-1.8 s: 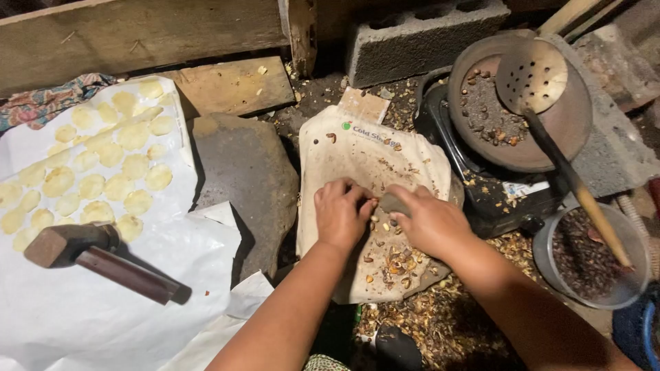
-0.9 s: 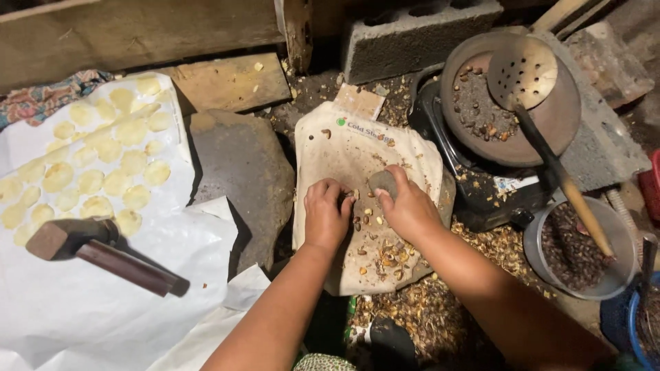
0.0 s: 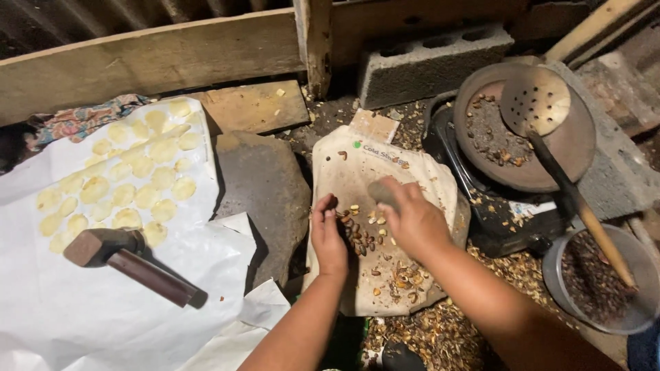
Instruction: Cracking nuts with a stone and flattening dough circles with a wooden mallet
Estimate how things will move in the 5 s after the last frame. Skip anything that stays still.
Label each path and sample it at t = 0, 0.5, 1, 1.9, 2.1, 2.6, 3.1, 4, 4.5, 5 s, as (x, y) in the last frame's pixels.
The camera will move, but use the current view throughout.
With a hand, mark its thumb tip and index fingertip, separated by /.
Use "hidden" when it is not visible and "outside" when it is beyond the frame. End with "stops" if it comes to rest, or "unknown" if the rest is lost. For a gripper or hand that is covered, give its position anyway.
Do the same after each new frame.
round grey stone: (383, 193) (390, 191) (412, 212) (406, 210) (405, 199) (402, 192) (400, 189) (416, 202) (413, 191) (409, 187)
left hand: (329, 213)/(331, 194) (349, 214)/(351, 206) (349, 213)/(340, 205) (360, 220)/(355, 211) (359, 221)/(356, 215) (375, 208)/(373, 197) (337, 215)/(341, 208) (361, 223)/(357, 215) (378, 208)/(371, 202) (376, 243)/(380, 235)
right hand: (386, 207)/(380, 181) (388, 203)/(387, 179) (411, 226)/(412, 199) (393, 217)/(380, 194) (404, 209)/(403, 186) (401, 204)/(403, 178) (395, 198)/(401, 178) (417, 214)/(419, 187) (415, 201)/(415, 176) (408, 196)/(409, 176)

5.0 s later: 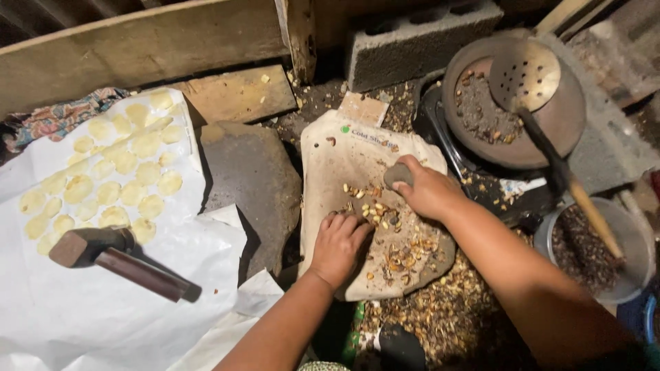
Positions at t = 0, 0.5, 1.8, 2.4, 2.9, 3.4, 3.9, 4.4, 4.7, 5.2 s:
round grey stone: (398, 176) (384, 182) (385, 185) (450, 215) (427, 215) (406, 211) (427, 224) (436, 249) (442, 255) (442, 255)
left hand: (368, 234)/(371, 226) (352, 193)/(357, 185) (387, 286)/(375, 281) (370, 300)/(377, 291) (354, 301)/(355, 293) (353, 302)/(354, 292) (349, 296)/(357, 290) (344, 294)/(356, 284) (347, 298)/(356, 287) (366, 274)/(363, 261)
right hand: (398, 185)/(399, 164) (388, 193)/(377, 175) (389, 191)/(378, 166) (390, 203)/(395, 209) (414, 225)/(415, 192) (388, 206)/(390, 195) (409, 221)/(411, 199) (417, 230)/(427, 216) (411, 199)/(411, 197) (375, 274)/(376, 275)

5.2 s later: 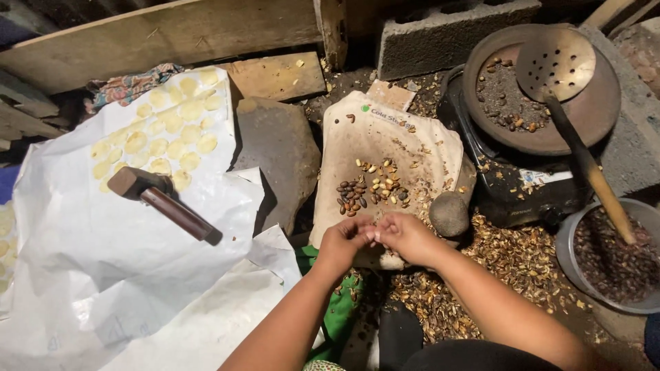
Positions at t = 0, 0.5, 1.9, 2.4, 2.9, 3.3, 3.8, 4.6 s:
handful of pale shelled kernels: (382, 183) (382, 183) (382, 183) (387, 171) (387, 166) (389, 167) hidden hidden
left hand: (374, 236)/(373, 225) (381, 253)/(373, 250) (375, 202)/(374, 202) (372, 171)/(375, 167) (383, 189)/(376, 191) (372, 239)/(363, 251) (384, 267)/(382, 277) (359, 164)/(358, 163)
right hand: (381, 235)/(382, 236) (373, 237)/(378, 253) (412, 183)/(414, 185) (394, 170)/(391, 165) (385, 161)/(386, 159) (384, 175)/(378, 172) (393, 172)/(392, 172) (397, 205)/(396, 205)

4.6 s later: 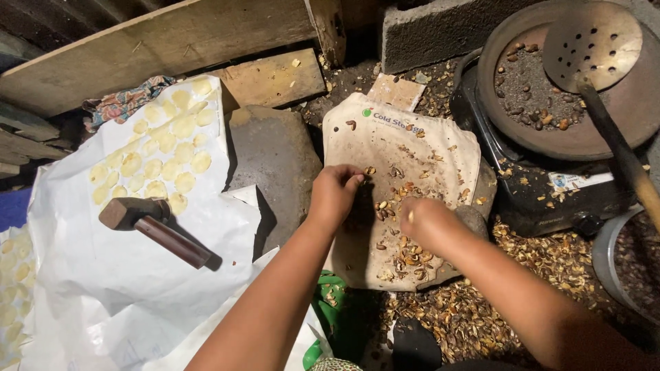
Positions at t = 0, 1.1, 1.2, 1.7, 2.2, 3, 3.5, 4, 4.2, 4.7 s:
mallet with dark brown handle: (154, 228) (154, 228) (154, 228) (133, 218) (213, 182) (212, 148) (208, 143) (185, 126) (158, 100) (207, 128)
handful of pale shelled kernels: hidden (338, 223) (289, 223) (26, 221) hidden hidden hidden (134, 204) stops
left hand: (362, 179)/(361, 177) (342, 204)/(350, 213) (314, 186)/(320, 197) (25, 197)/(36, 201) (197, 169)/(200, 164) (187, 173)/(182, 175) (181, 183)/(181, 182) (195, 157)/(194, 150) (211, 155)/(201, 138) (174, 186)/(168, 182)
right hand: (405, 225)/(403, 223) (399, 188)/(400, 179) (411, 166)/(409, 161) (138, 235)/(147, 221) (202, 197)/(220, 185) (196, 157)/(231, 141) (196, 154)/(226, 139) (165, 143)/(202, 136) (141, 107)/(168, 112) (191, 141)/(226, 127)

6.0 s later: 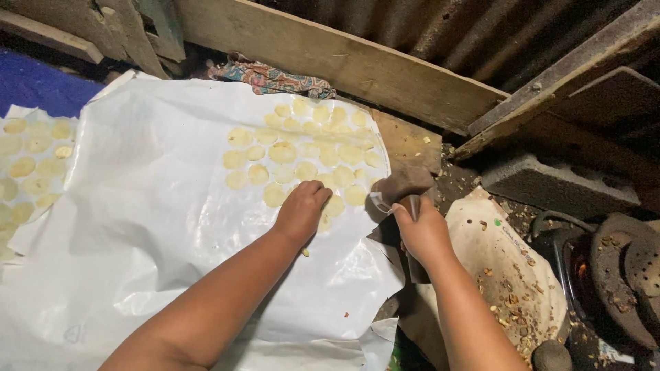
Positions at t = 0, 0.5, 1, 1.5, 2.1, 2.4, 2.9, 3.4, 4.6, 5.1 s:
mallet with dark brown handle: (406, 201) (453, 196) (394, 218) (402, 212) (379, 219) (376, 227) (415, 219) (383, 215) (273, 197) (267, 193)
white plastic sheet with yellow discs: (211, 208) (211, 208) (211, 208) (211, 208) (211, 208) (211, 208) (211, 208) (215, 210) (175, 240) (166, 243)
left hand: (324, 199)/(330, 197) (372, 209)/(373, 207) (317, 267)/(321, 252) (345, 229)/(353, 216) (320, 218)/(324, 209) (312, 217)/(316, 213) (348, 212)/(351, 201) (271, 215)/(272, 213) (212, 217)/(217, 208) (220, 206)/(214, 182)
right hand: (389, 209)/(408, 213) (429, 200)/(447, 207) (378, 220)/(406, 217) (385, 219)/(410, 219) (363, 228)/(388, 223) (364, 238)/(393, 230) (386, 217)/(408, 207) (368, 223)/(398, 213) (251, 213)/(275, 207) (248, 209)/(270, 199)

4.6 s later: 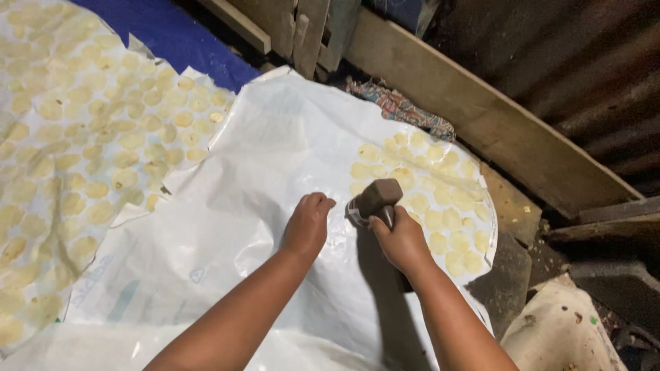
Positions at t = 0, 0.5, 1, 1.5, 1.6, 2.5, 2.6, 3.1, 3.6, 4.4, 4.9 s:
mallet with dark brown handle: (382, 211) (382, 206) (377, 207) (384, 203) (387, 225) (448, 298) (447, 305) stops
white plastic sheet with yellow discs: (294, 222) (289, 222) (289, 221) (292, 214) (294, 208) (323, 212) (336, 207) (349, 217) stops
left hand: (327, 211)/(332, 205) (338, 204)/(340, 183) (326, 202)/(337, 188) (329, 203)/(342, 191) (333, 201)/(339, 191) (362, 189)/(351, 155) (359, 186)/(347, 152) (458, 339)/(491, 292) outside outside outside
right hand: (370, 221)/(385, 221) (372, 217)/(390, 214) (367, 219)/(386, 218) (375, 215)/(394, 213) (382, 239)/(402, 235) (451, 320)/(465, 311) (463, 347)/(482, 338) outside outside outside outside

